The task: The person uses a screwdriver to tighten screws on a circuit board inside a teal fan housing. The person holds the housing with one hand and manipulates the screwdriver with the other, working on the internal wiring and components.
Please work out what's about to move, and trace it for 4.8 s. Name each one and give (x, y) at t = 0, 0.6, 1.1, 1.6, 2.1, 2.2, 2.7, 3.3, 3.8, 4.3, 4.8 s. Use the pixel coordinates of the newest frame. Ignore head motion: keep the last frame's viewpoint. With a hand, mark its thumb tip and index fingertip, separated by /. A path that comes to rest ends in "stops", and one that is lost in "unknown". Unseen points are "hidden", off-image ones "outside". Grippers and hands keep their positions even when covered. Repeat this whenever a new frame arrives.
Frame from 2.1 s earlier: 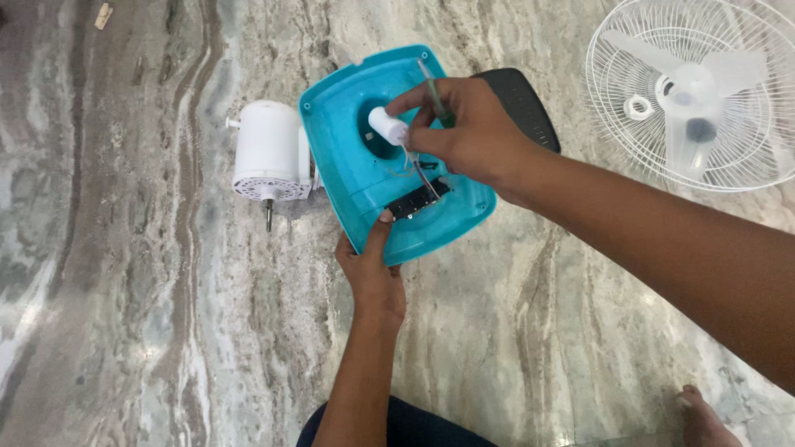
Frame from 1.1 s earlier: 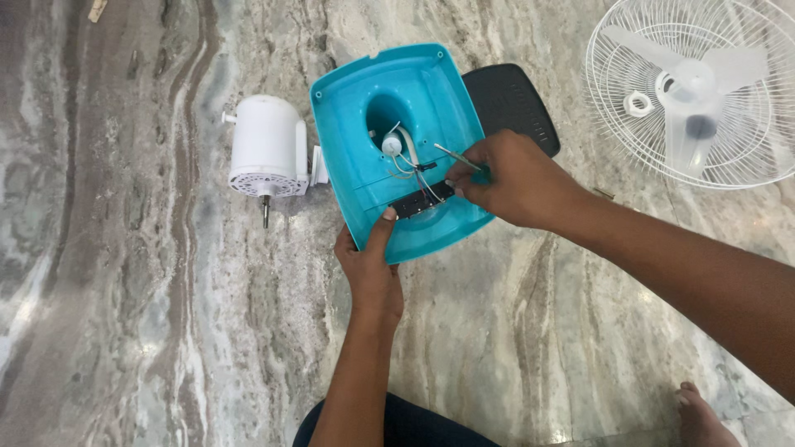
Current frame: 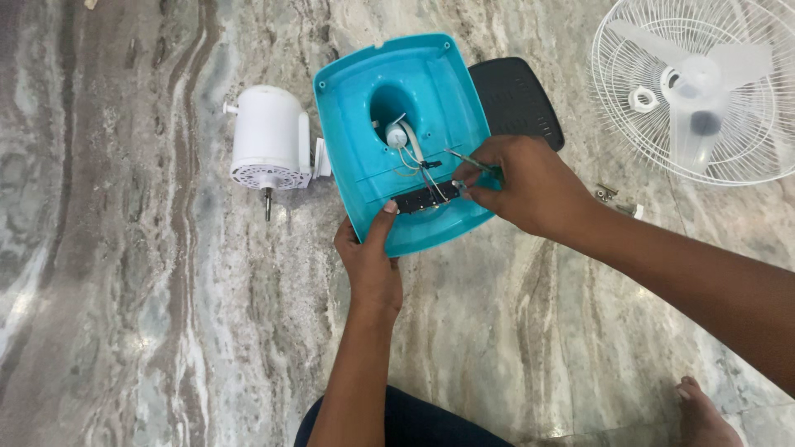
green-handled screwdriver: (473, 163) (475, 167) (476, 168) (477, 168) (552, 112) (597, 110) (608, 208) (556, 185) (549, 180) (553, 183) (552, 189)
left hand: (391, 207)/(381, 196) (410, 216)/(385, 197) stops
right hand: (469, 198)/(462, 181) (473, 195)/(463, 182) (471, 196)/(460, 179) (470, 198)/(459, 178) (523, 137)/(521, 126) (564, 130)/(561, 123) (600, 229)/(605, 208) (556, 193)/(555, 185) (556, 193)/(558, 187) stops

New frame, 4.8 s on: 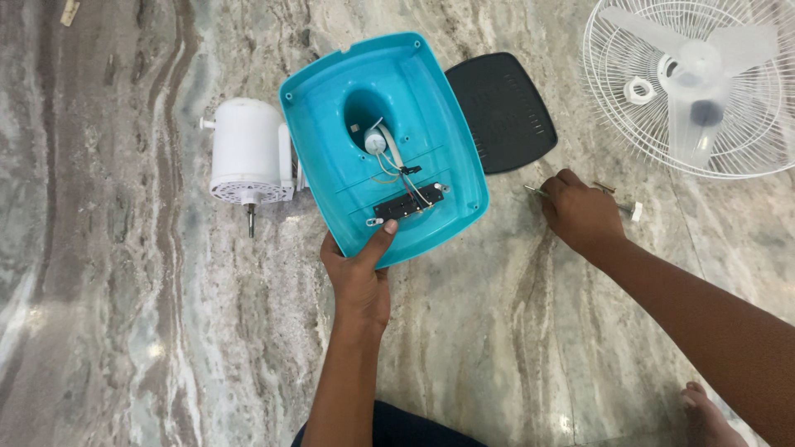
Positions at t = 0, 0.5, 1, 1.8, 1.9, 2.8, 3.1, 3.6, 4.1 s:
green-handled screwdriver: (542, 192) (545, 191) (557, 191) (568, 165) (567, 155) (466, 186) (456, 191) (454, 189) (458, 177)
small metal screw: hidden hidden hidden (533, 163) (523, 149) (447, 188) hidden hidden hidden
right hand: (546, 202)/(548, 195) (550, 202)/(551, 195) (555, 207)/(553, 200) (537, 175)/(541, 172) (530, 164)/(534, 159) (463, 200)/(468, 183) (461, 201)/(473, 190) (457, 199)/(460, 187) (455, 192)/(457, 186)

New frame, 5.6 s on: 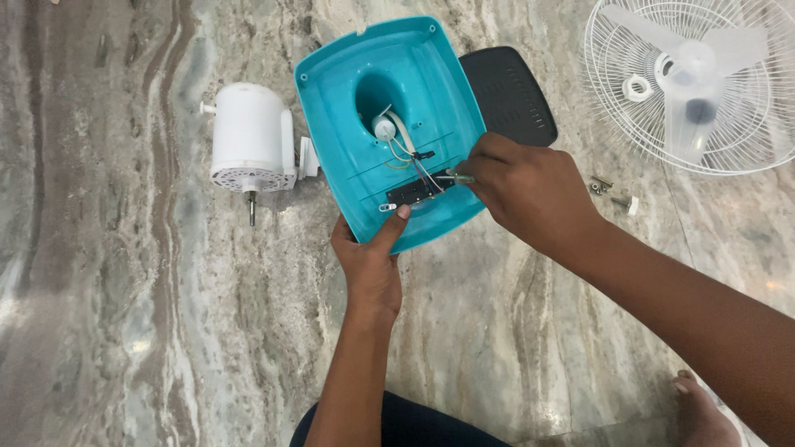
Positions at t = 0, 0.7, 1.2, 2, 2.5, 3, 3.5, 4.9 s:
green-handled screwdriver: (460, 178) (512, 174) (497, 184) (484, 180) (476, 176) (477, 176) (499, 177) (483, 174)
right hand: (470, 186)/(463, 176) (505, 188)/(500, 168) (494, 198)/(494, 184) (485, 198)/(491, 179) (483, 195)/(495, 183) (487, 191)/(503, 183) (502, 194)/(508, 171) (515, 180)/(495, 168)

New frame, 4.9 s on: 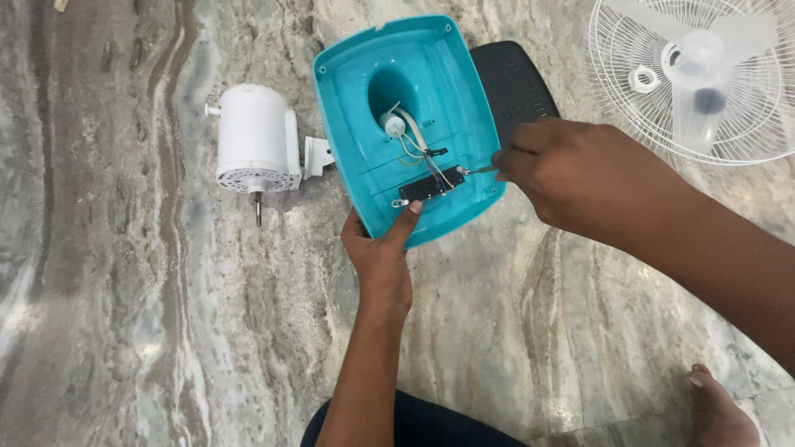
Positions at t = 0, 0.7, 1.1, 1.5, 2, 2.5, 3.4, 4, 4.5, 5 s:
green-handled screwdriver: (491, 169) (496, 167) (485, 167) (492, 166) (497, 167) (489, 163) (497, 157) (501, 155) (497, 160) (483, 164)
right hand: (523, 174)/(503, 162) (509, 179)/(516, 158) (501, 182)/(514, 165) (511, 177)/(512, 158) (509, 179)/(517, 157) (502, 176)/(531, 163) (517, 161)/(522, 145) (512, 163)/(533, 139) (504, 177)/(527, 147) (499, 174)/(543, 157)

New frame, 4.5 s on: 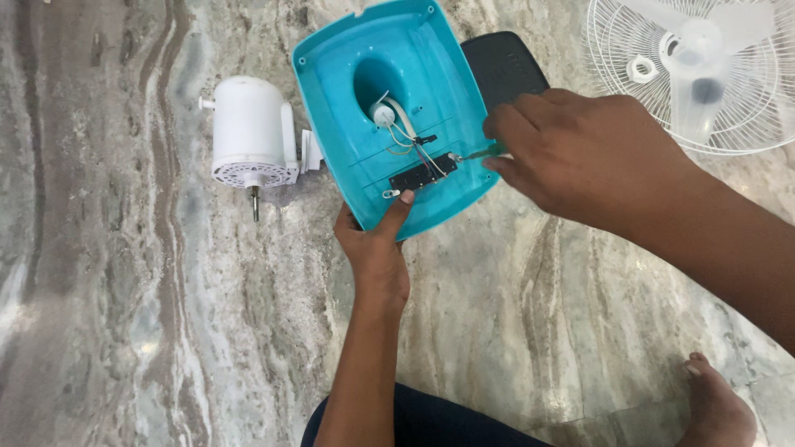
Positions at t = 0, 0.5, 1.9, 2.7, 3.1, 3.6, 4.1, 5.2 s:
teal fan housing: (396, 117) (396, 117) (396, 119) (387, 118) (391, 118) (385, 116) (340, 113) (360, 116)
green-handled screwdriver: (493, 151) (479, 155) (480, 156) (481, 152) (471, 156) (467, 154) (464, 164) (457, 162)
small metal screw: (456, 158) (457, 158) (457, 159) (451, 157) (452, 158) (449, 155) (410, 138) (424, 164)
left hand: (409, 195)/(378, 176) (409, 195)/(379, 178) (408, 196)/(378, 178) (404, 196)/(373, 179) (404, 197)/(372, 181) (402, 196)/(370, 176) (369, 202)/(343, 161) (393, 196)/(342, 173)
right hand: (500, 168)/(523, 138) (495, 166)/(539, 147) (492, 164)/(536, 146) (493, 164)/(527, 153) (480, 165)/(524, 159) (476, 156)/(520, 152) (474, 179)/(498, 166) (484, 176)/(478, 158)

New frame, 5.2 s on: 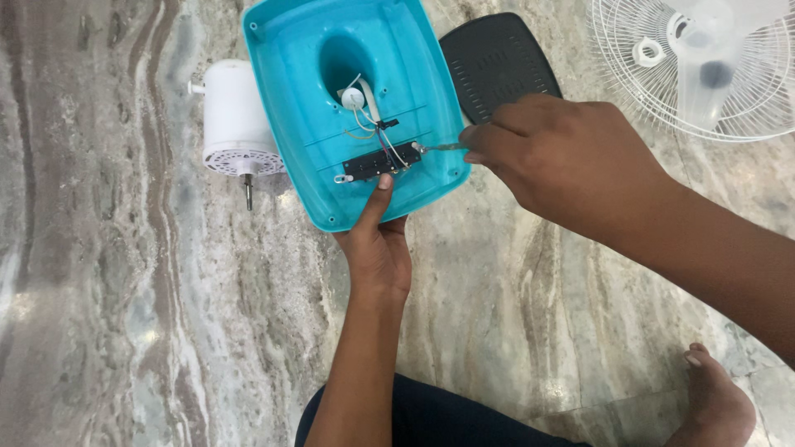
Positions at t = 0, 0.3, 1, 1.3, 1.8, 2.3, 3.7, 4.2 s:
teal fan housing: (355, 101) (356, 101) (353, 99) (353, 98) (362, 99) (364, 97) (351, 83) (356, 87)
green-handled screwdriver: (455, 147) (453, 148) (437, 147) (438, 145) (440, 145) (452, 138) (601, 133) (543, 151)
small metal screw: (420, 149) (420, 148) (419, 145) (420, 145) (425, 147) (426, 147) (423, 118) (427, 114)
left hand: (390, 182)/(338, 160) (392, 182)/(339, 157) (398, 183)/(345, 162) (396, 185)/(342, 162) (403, 186)/(357, 158) (404, 188)/(355, 159) (362, 172)/(346, 145) (373, 174)/(357, 149)
right hand: (483, 161)/(476, 142) (493, 158)/(469, 140) (477, 155)/(454, 136) (466, 151)/(471, 146) (454, 139)/(496, 149) (462, 122)/(491, 137) (591, 144)/(587, 144) (537, 163)/(545, 149)

